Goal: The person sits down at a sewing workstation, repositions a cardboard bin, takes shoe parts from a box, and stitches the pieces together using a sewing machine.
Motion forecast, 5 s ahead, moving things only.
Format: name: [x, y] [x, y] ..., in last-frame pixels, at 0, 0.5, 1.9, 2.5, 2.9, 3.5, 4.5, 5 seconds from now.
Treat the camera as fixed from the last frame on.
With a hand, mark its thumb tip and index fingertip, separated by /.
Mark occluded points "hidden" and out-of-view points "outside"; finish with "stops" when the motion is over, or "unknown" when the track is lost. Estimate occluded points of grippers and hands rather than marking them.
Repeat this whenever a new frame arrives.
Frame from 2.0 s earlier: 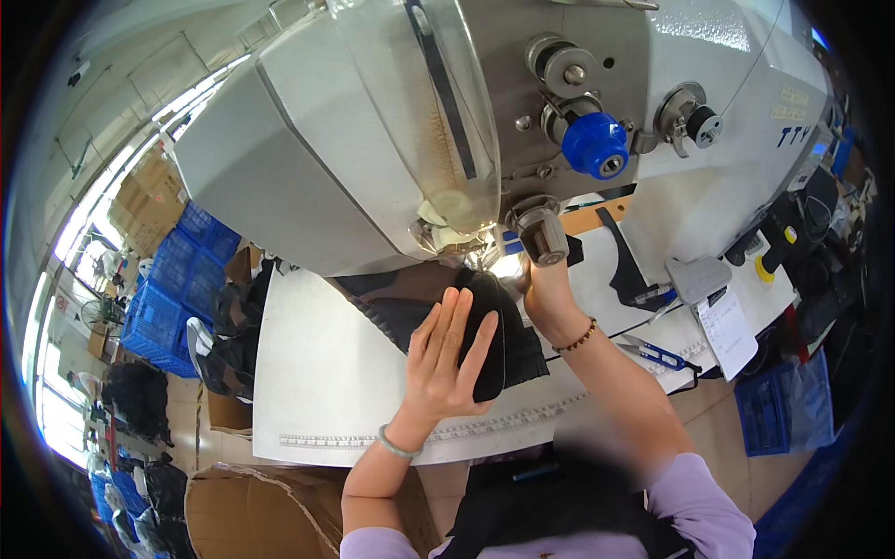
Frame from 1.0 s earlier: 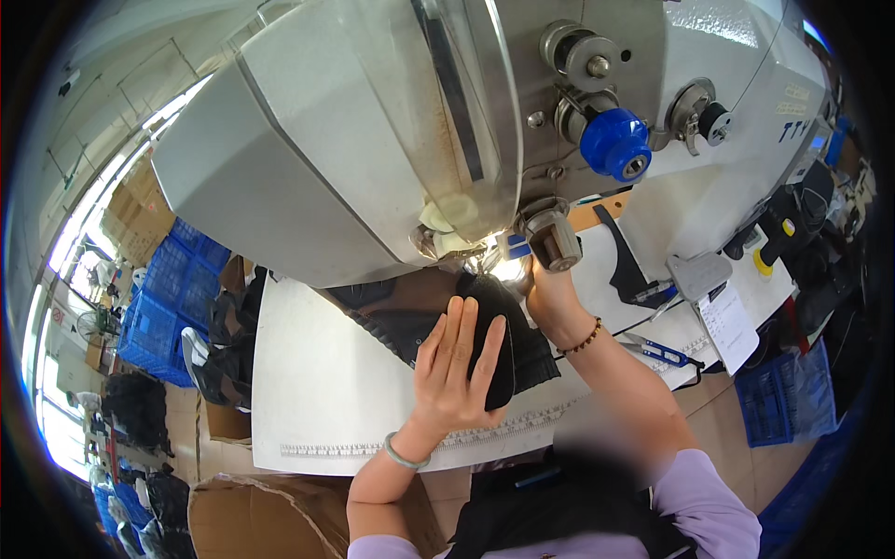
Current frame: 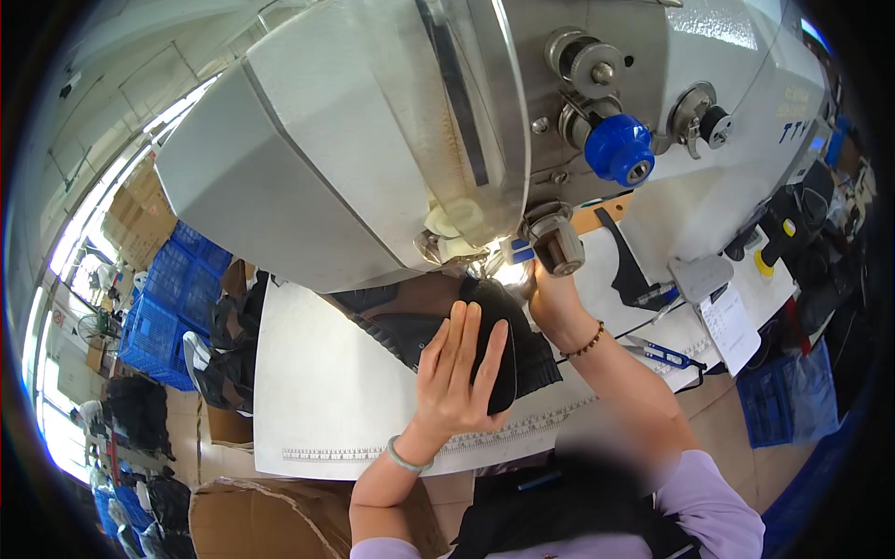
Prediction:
black and brown boot upper with black cuff panel: [422, 314] hidden [421, 311] [416, 311] [422, 313] [416, 316] [427, 312] [420, 297]
right hand: [521, 235]/[519, 254] [520, 236]/[520, 254] [520, 235]/[525, 255] [527, 269]/[537, 262] [530, 260]/[539, 266] [554, 249]/[544, 264] [523, 239]/[523, 254] [528, 237]/[525, 252]

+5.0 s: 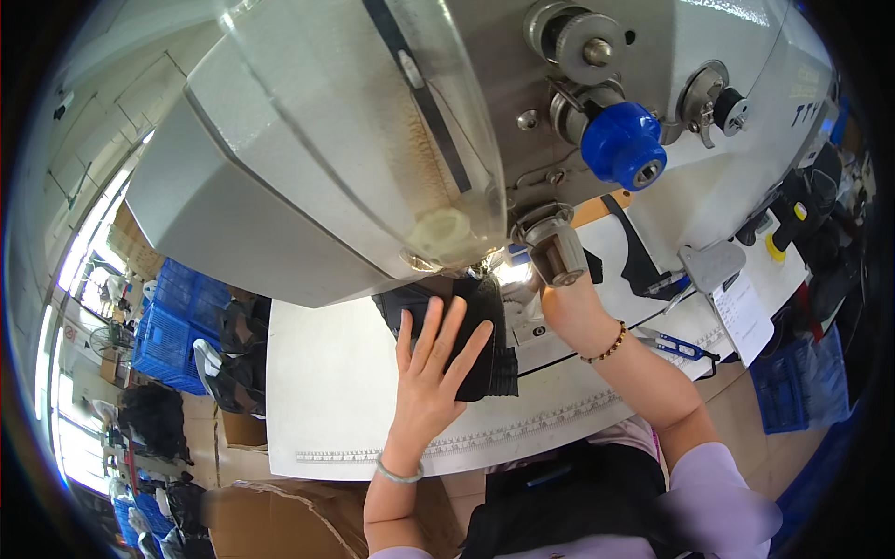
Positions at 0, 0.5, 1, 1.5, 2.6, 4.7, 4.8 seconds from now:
left hand: [456, 380]/[490, 322] [465, 388]/[488, 332] [461, 371]/[484, 321] [476, 371]/[489, 321] [456, 367]/[483, 316] [470, 360]/[485, 325] [481, 364]/[491, 325]
right hand: [531, 231]/[528, 247] [515, 332]/[509, 324] [493, 334]/[501, 333] [506, 339]/[504, 334] [523, 229]/[527, 249] [499, 328]/[485, 315] [508, 325]/[494, 316]

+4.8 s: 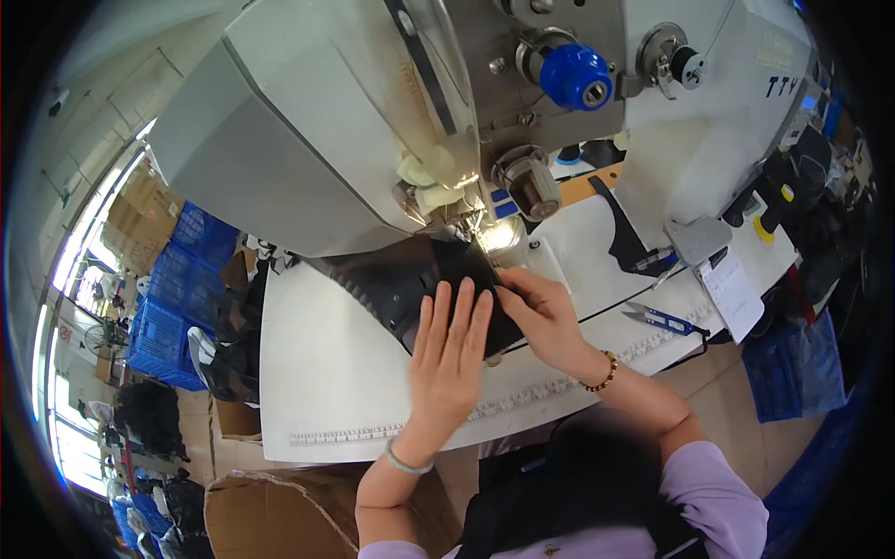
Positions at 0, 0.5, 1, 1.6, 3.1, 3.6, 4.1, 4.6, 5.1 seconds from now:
left hand: [470, 335]/[480, 293] [476, 333]/[481, 294] [445, 350]/[460, 313] [440, 357]/[461, 311] [464, 335]/[483, 314] [458, 326]/[476, 304] [461, 314]/[472, 293] [454, 308]/[471, 282] [480, 311]/[480, 287]
right hand: [496, 295]/[483, 286] [505, 296]/[489, 289] [513, 330]/[496, 310] [507, 314]/[502, 314] [497, 293]/[492, 297] [493, 285]/[488, 286] [492, 276]/[507, 272] [510, 271]/[524, 264] [508, 260]/[491, 280]

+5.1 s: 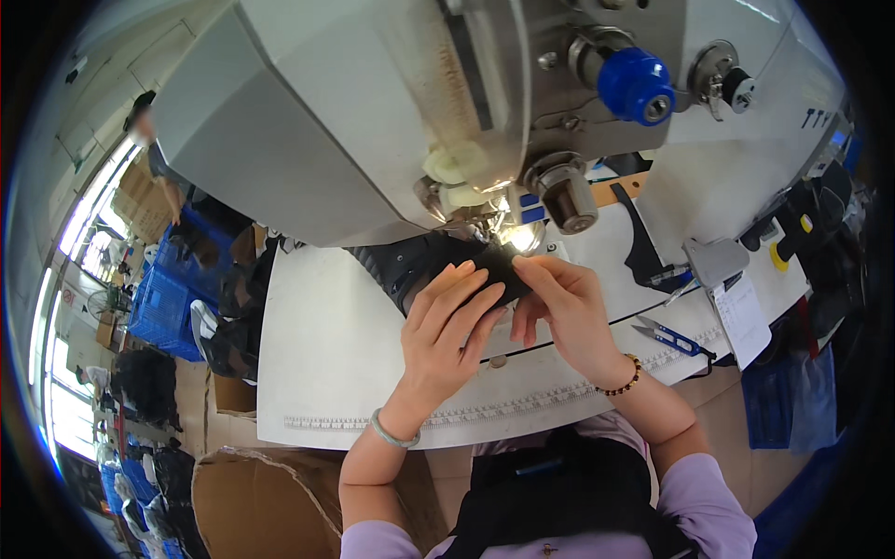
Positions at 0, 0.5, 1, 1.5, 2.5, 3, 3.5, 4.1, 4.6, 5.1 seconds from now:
black and brown boot upper with black cuff panel: [415, 264] [408, 257] [382, 236] [388, 246] [388, 246] [388, 246] [388, 246] [388, 246] [388, 246] [416, 257]
brown boot upper with black patches: hidden [151, 286] [151, 286] [151, 286] [294, 273] [265, 347] [271, 334] stops
left hand: [494, 310]/[496, 285] [496, 301]/[496, 285] [516, 300]/[510, 278] [192, 337]/[185, 345] [300, 316]/[313, 314] [235, 369]/[245, 365] [216, 359]/[225, 346] [325, 378]/[316, 374] [522, 321]/[512, 290] [503, 302]/[488, 275]
right hand: [528, 261]/[508, 279] [520, 254]/[506, 274] [540, 241]/[528, 257] [582, 257]/[572, 285] [550, 345]/[551, 356] [542, 349]/[541, 360] [548, 341]/[545, 352] [579, 290]/[572, 297] [583, 275]/[556, 304] [539, 252]/[531, 293]

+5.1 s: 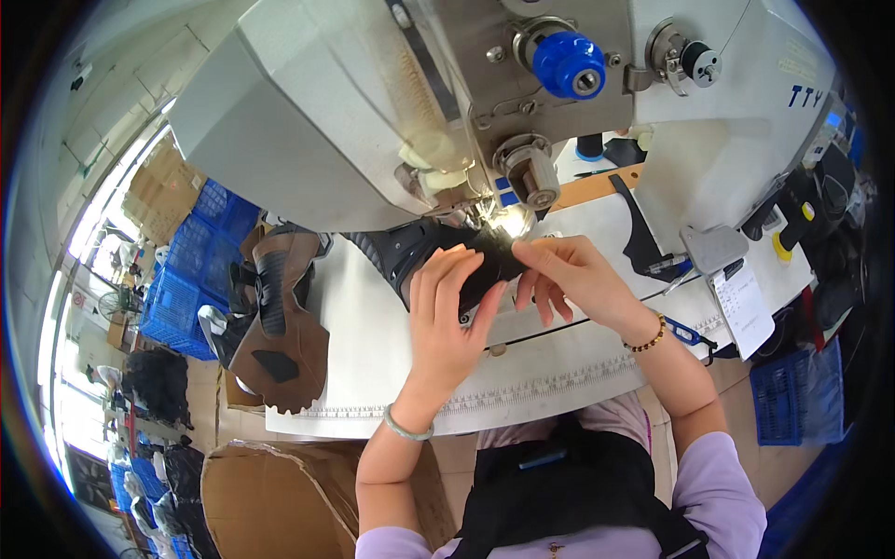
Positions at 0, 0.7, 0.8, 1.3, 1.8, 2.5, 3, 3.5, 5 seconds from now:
blue thread snips: [685, 333] [685, 333] [685, 333] [685, 333] [685, 333] [685, 333] [685, 333] [643, 298] [526, 231]
left hand: [495, 288]/[478, 261] [491, 306]/[481, 268] [488, 302]/[483, 271] [478, 287]/[485, 264] [477, 284]/[483, 273] [475, 273]/[477, 261] [471, 273]/[476, 251] [491, 267]/[485, 251] [465, 273]/[474, 251]
right hand: [527, 239]/[522, 280] [513, 258]/[510, 291] [512, 256]/[509, 290] [517, 248]/[519, 287] [535, 280]/[514, 264] [528, 275]/[515, 257] [603, 302]/[601, 278] [641, 312]/[640, 296] [552, 245]/[544, 226]

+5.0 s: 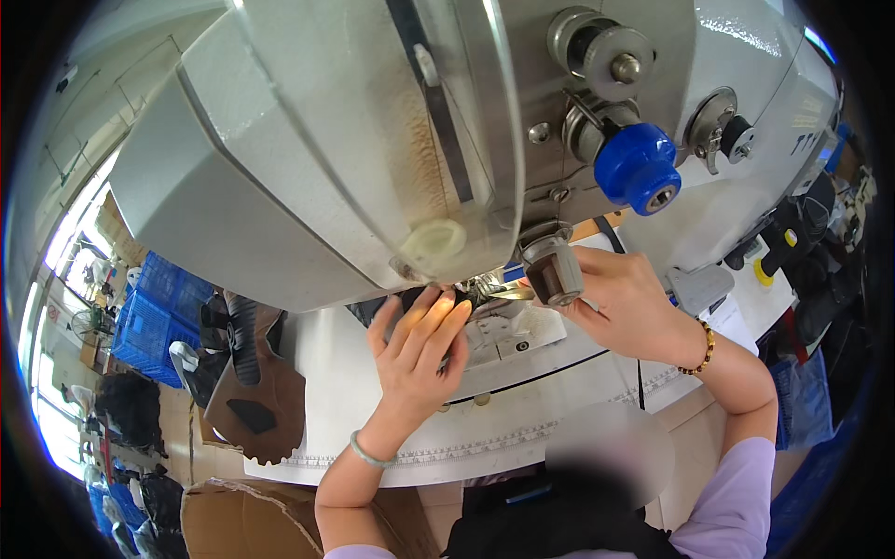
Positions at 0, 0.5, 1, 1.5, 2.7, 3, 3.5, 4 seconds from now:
black and brown boot upper with black cuff panel: [380, 306] [378, 308] [359, 319] [350, 327] [318, 350] [323, 350] [339, 362] [344, 369]
blue thread snips: [520, 293] [511, 294] [506, 283] [508, 287] [484, 395] [483, 393] [517, 391] [566, 380]
left hand: [449, 330]/[460, 309] [431, 332]/[452, 312] [434, 338]/[444, 305] [433, 343]/[448, 303] [447, 347]/[450, 324] [450, 342]/[451, 317] [456, 342]/[451, 311] [461, 359]/[464, 334]
right hand: [545, 304]/[537, 283] [546, 308]/[539, 285] [535, 293]/[526, 268] [535, 285]/[532, 260] [446, 392]/[462, 388] [445, 385]/[464, 388] [477, 375]/[479, 384] [558, 379]/[560, 356]

